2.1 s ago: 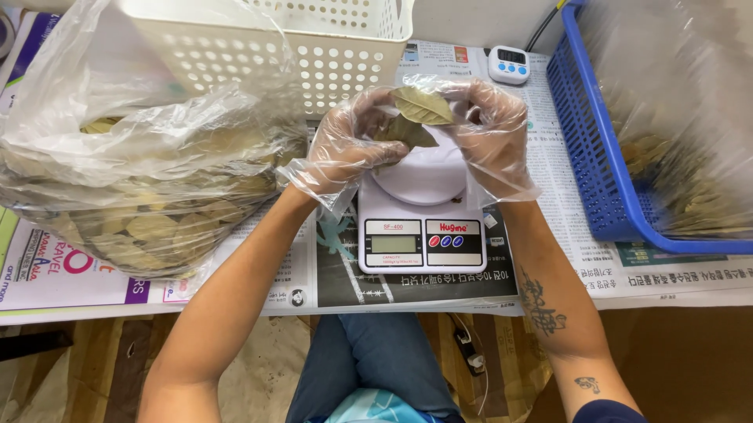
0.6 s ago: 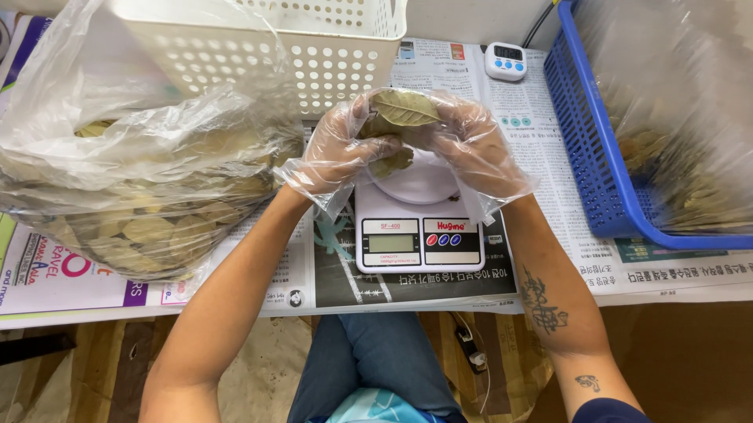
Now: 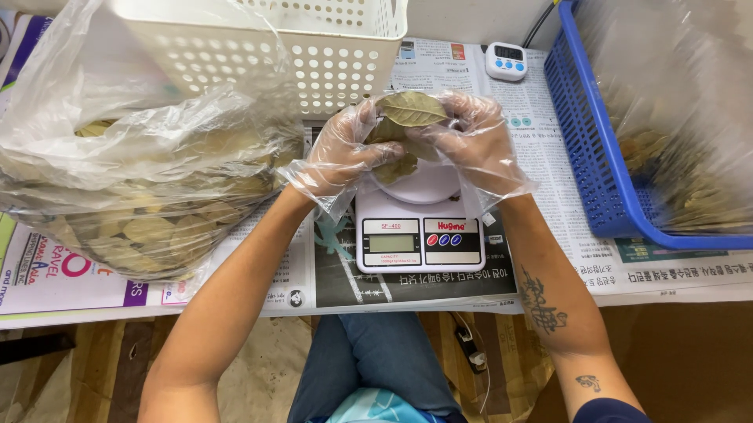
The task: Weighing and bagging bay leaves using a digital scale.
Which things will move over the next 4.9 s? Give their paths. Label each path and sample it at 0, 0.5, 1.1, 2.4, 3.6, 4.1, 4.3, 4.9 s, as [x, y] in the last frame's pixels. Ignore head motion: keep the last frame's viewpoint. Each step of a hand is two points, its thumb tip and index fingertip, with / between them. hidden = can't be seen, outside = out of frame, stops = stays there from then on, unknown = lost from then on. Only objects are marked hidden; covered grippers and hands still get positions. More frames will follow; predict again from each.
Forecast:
small clear bag of bay leaves: [406, 129] [409, 129] [403, 131] [369, 133] [378, 155] [377, 163] [387, 134] [386, 162]
left hand: [418, 158]/[409, 122] [419, 156]/[415, 119] [416, 147]/[412, 110] [362, 121]/[370, 115] [378, 145]/[380, 139] [375, 139]/[394, 141] [370, 141]/[387, 138] [376, 139]/[386, 131]
right hand: [406, 125]/[414, 115] [415, 134]/[423, 105] [429, 135]/[429, 111] [453, 19]/[445, 35] [334, 64]/[325, 47] [154, 88]/[153, 115] [180, 156]/[165, 165] [189, 125]/[161, 123]

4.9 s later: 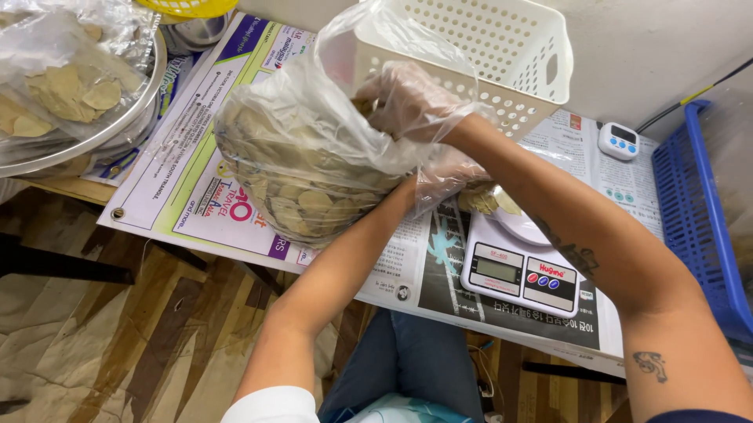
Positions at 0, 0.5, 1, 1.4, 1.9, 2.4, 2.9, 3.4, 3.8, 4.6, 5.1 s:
small clear bag of bay leaves: [487, 195] [492, 186] [501, 160] [493, 155] [497, 159] [506, 169] [507, 170] [509, 159] [505, 162] [511, 170] [512, 179]
small bunch of bay leaves: [365, 107] [380, 72] [553, 37] [585, 128] [580, 153] [546, 166] [522, 165] [520, 168] hidden hidden hidden
left hand: [486, 173]/[494, 168] [493, 166]/[505, 154] [502, 147]/[506, 133] [493, 132]/[488, 124] [502, 140]/[493, 131] [514, 154]/[513, 144] [518, 180]/[518, 140] [517, 162]/[509, 129] [512, 165]/[503, 126] [520, 173]/[515, 141] [524, 188]/[521, 153]
right hand: [366, 122]/[347, 115] [379, 99]/[388, 97] [554, 66]/[558, 54] [602, 138]/[608, 121] [581, 160]/[589, 144] [545, 171]/[562, 153] [538, 169]/[543, 156] [536, 172]/[536, 160] [545, 164]/[552, 154] [541, 164]/[547, 154] [548, 159]/[544, 154]

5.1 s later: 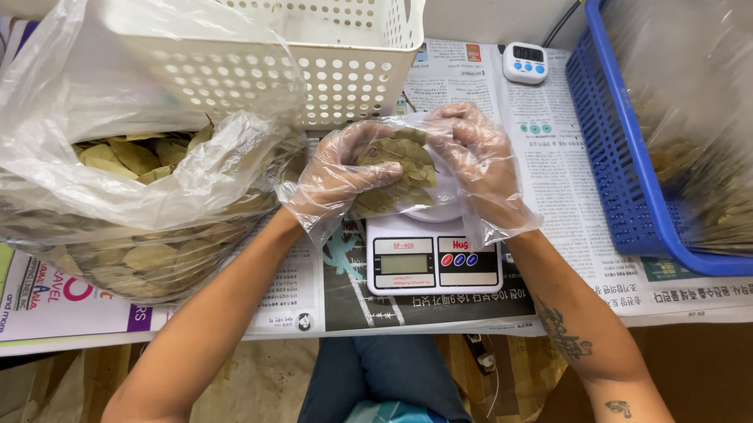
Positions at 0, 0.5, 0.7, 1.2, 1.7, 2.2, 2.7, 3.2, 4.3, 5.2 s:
small clear bag of bay leaves: [395, 167] [391, 155] [399, 152] [395, 157] [391, 150] [394, 152] [391, 152] [387, 144] stops
left hand: [411, 173]/[400, 130] [399, 149]/[389, 114] [410, 172]/[397, 118] [395, 147]/[396, 123] [403, 155]/[392, 115] [411, 174]/[398, 125] [400, 149]/[392, 120] [390, 137]/[384, 110] [398, 139]/[385, 110] [397, 141]/[381, 112]
right hand: [426, 134]/[423, 126] [410, 150]/[421, 146] [420, 145]/[428, 140] [415, 155]/[430, 154] [417, 159]/[422, 153] [422, 143]/[429, 143] [425, 128]/[418, 139] [421, 141]/[436, 148] [418, 144]/[429, 145] [416, 139]/[420, 144]

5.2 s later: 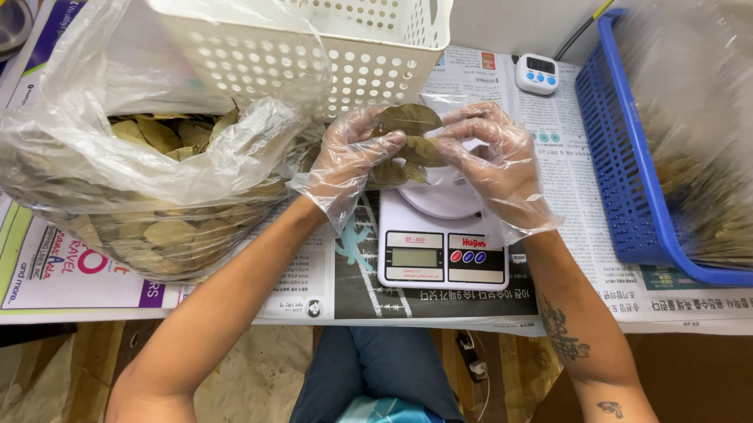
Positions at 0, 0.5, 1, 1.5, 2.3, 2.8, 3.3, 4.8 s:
small clear bag of bay leaves: [409, 142] [400, 135] [397, 130] [397, 132] [401, 136] [457, 176] [478, 169] [462, 166]
single dark bay leaf: [428, 150] [452, 118] [495, 65] outside hidden hidden hidden hidden
left hand: [417, 139]/[403, 111] [393, 117]/[387, 104] [386, 118]/[380, 105] [390, 117]/[400, 99] [403, 119]/[389, 101] [423, 119]/[424, 113] [476, 169]/[477, 133] [452, 167]/[453, 137]
right hand: [438, 139]/[441, 143] [480, 108]/[482, 117] [523, 77]/[538, 65] outside [455, 144]/[473, 118] [492, 172]/[508, 152] [542, 157]/[548, 142] [461, 177]/[460, 167]

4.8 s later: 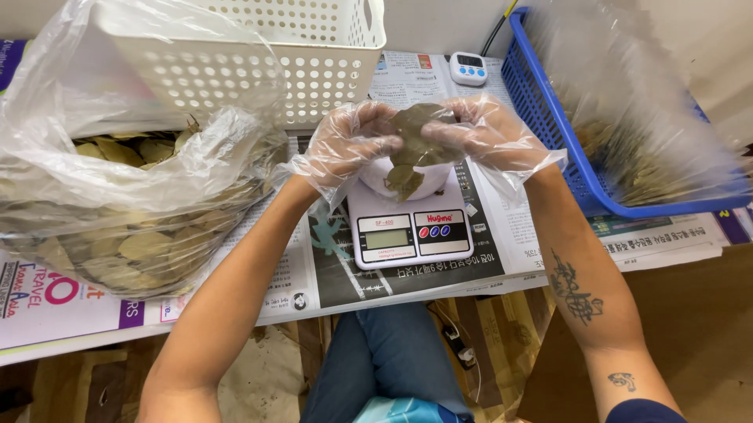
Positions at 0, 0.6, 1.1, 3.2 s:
small clear bag of bay leaves: [414, 143] [407, 134] [463, 130] hidden
left hand: [406, 145]/[403, 120] [393, 119]/[384, 112] [450, 121]/[434, 124] [368, 137]/[375, 126]
right hand: [414, 151]/[412, 144] [456, 99]/[445, 90] [478, 155]/[488, 122] [552, 67]/[531, 77]

